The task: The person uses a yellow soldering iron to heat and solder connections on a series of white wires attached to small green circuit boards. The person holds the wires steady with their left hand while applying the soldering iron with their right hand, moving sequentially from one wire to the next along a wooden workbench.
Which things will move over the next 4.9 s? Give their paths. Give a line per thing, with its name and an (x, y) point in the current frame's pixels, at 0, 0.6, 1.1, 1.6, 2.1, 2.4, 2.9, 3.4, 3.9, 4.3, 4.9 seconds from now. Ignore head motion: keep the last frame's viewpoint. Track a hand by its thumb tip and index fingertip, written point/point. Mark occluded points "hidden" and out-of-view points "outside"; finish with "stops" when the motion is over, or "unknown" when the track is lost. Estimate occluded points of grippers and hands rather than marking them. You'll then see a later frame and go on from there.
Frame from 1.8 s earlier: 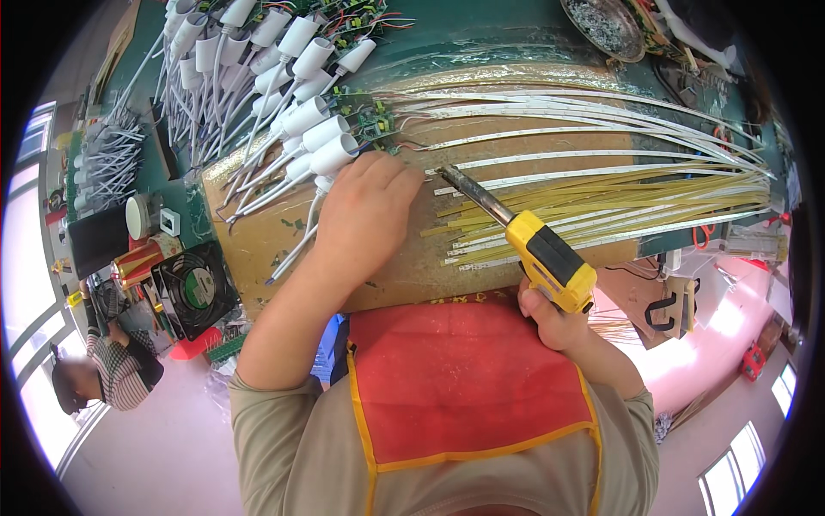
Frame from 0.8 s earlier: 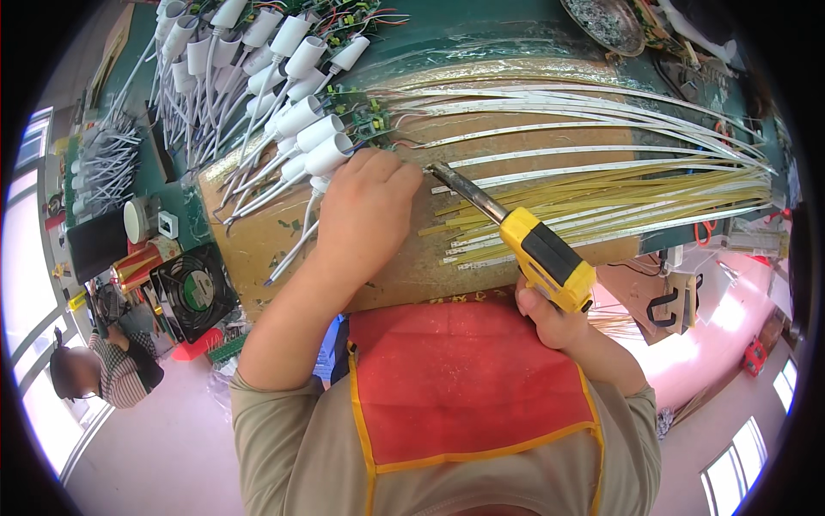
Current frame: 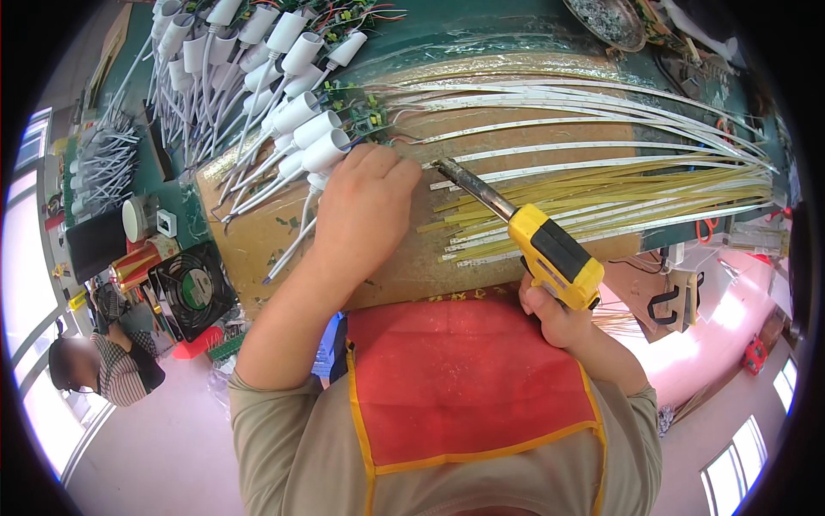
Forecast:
yellow soldering iron: (535, 235) (532, 236) (532, 236) (532, 236) (531, 235) (539, 235) (534, 233) (565, 236) stops

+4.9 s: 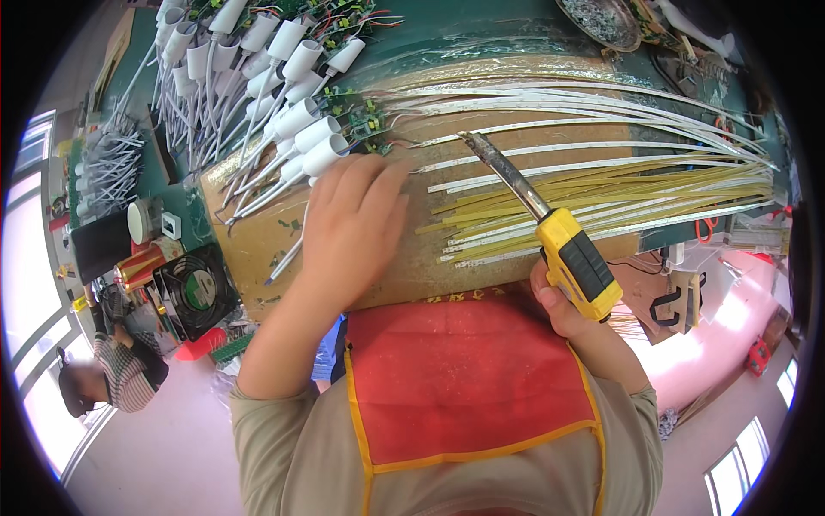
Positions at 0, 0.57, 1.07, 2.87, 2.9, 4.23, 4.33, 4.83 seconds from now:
yellow soldering iron: (562, 237) (576, 234) (582, 232) (581, 232) (581, 232) (534, 263) stops
white socket with cable and circuit board: hidden (328, 209) (326, 160) stops
left hand: (397, 198)/(402, 169) (365, 220)/(381, 188) (312, 71)/(298, 44) (400, 222)/(401, 210) (401, 221)/(402, 209) (406, 208)/(422, 193) stops
right hand: (528, 294)/(536, 271) (537, 290)/(541, 272) (549, 288)/(551, 272) (545, 286)/(551, 282) (545, 286)/(550, 283) (521, 318)/(527, 299) stops

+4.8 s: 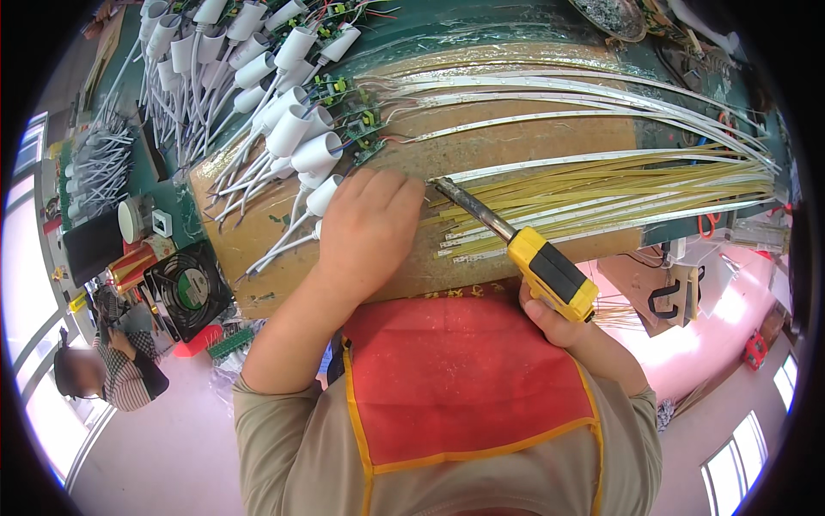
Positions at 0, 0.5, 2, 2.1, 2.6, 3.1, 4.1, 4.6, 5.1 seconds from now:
yellow soldering iron: (531, 254) (532, 255) (545, 255) (546, 255) (540, 255) (539, 255) (535, 255) (545, 258) (550, 258)

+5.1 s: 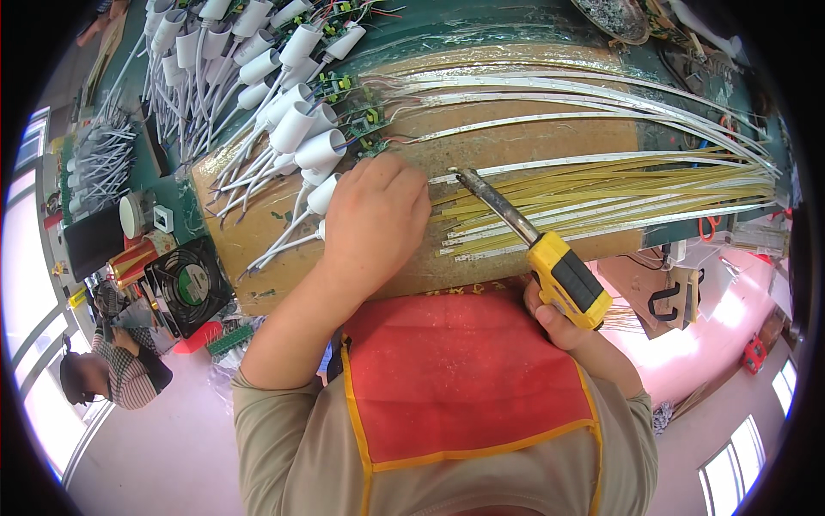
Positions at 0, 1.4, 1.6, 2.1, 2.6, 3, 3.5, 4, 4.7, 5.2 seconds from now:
yellow soldering iron: (550, 258) (603, 230) (604, 228) (605, 230) (608, 232) (610, 230) (608, 229) (607, 230) (556, 263) (549, 263)
white socket with cable and circuit board: hidden (336, 224) (303, 189) (313, 172) stops
white socket with cable and circuit board: (300, 45) (300, 45) (300, 45) (300, 45) (298, 39) (344, 248) (344, 229) (344, 214) (335, 222) (338, 220)
long white LED strip: (584, 160) (584, 160) (589, 120) stops
left hand: (416, 189)/(418, 184) (360, 231)/(362, 212) (334, 184)/(336, 168) (318, 42)/(288, 21) (301, 43)/(291, 13) (345, 259)/(356, 224) (388, 212)/(384, 176) (432, 182)/(443, 159) (416, 198)/(430, 178) (423, 196)/(438, 180)
right hand: (529, 312)/(532, 290) (572, 289)/(568, 247) (573, 289)/(571, 227) (577, 289)/(569, 240) (577, 290)/(570, 233) (579, 290)/(570, 234) (582, 292)/(572, 223) (581, 295)/(570, 225) (534, 318)/(534, 280) (531, 316)/(534, 291)

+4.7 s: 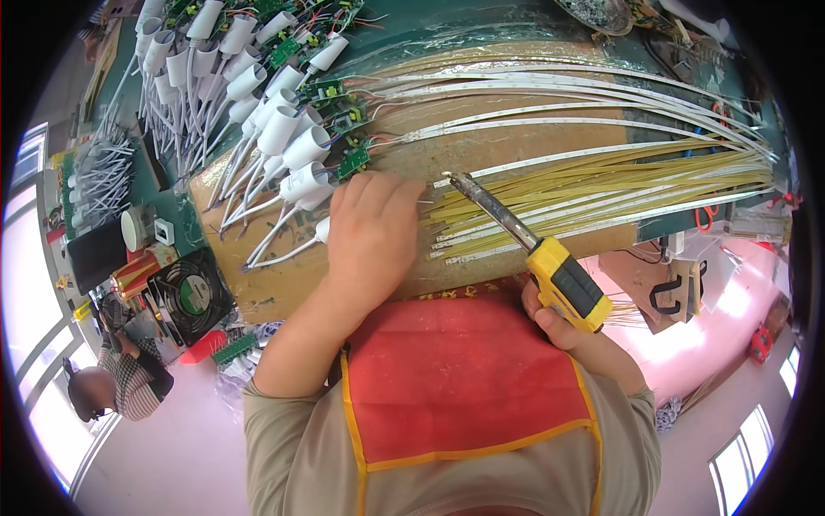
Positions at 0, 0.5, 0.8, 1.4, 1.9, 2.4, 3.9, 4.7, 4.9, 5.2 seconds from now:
left hand: (406, 203)/(419, 183) (413, 201)/(427, 184) (413, 203)/(428, 184) (415, 202)/(427, 184) (413, 203)/(428, 184) (416, 202)/(428, 184) (423, 200)/(428, 189) (424, 200)/(428, 187) (424, 202)/(428, 187) (422, 207)/(424, 196)

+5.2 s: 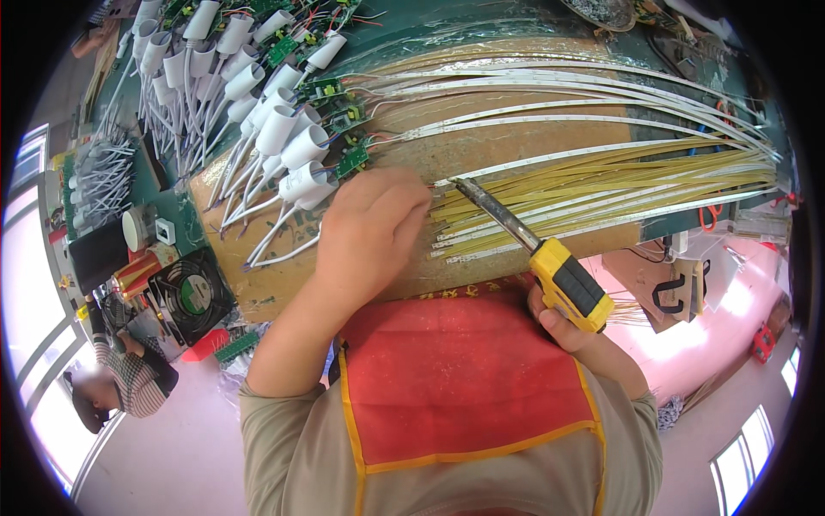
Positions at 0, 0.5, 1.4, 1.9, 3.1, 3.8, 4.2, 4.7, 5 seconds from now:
yellow soldering iron: (553, 263) (548, 261) (552, 263) (558, 263) (614, 213) stops
white socket with cable and circuit board: (329, 228) (329, 228) (329, 227) (330, 227) (325, 215) (335, 202) stops
long white LED strip: hidden hidden hidden hidden hidden (625, 166) (622, 162) (614, 149) (612, 149)
left hand: (421, 206)/(423, 194) (420, 199)/(434, 184) (420, 203)/(434, 186) (421, 201)/(434, 186) (371, 217)/(378, 192) (463, 207)/(462, 194) (450, 192)/(446, 182) (445, 190)/(443, 179) (432, 196)/(437, 180)
right hand: (534, 319)/(533, 284) (531, 318)/(531, 287) (532, 318)/(534, 287) (535, 319)/(539, 283) (587, 278)/(581, 211) stops

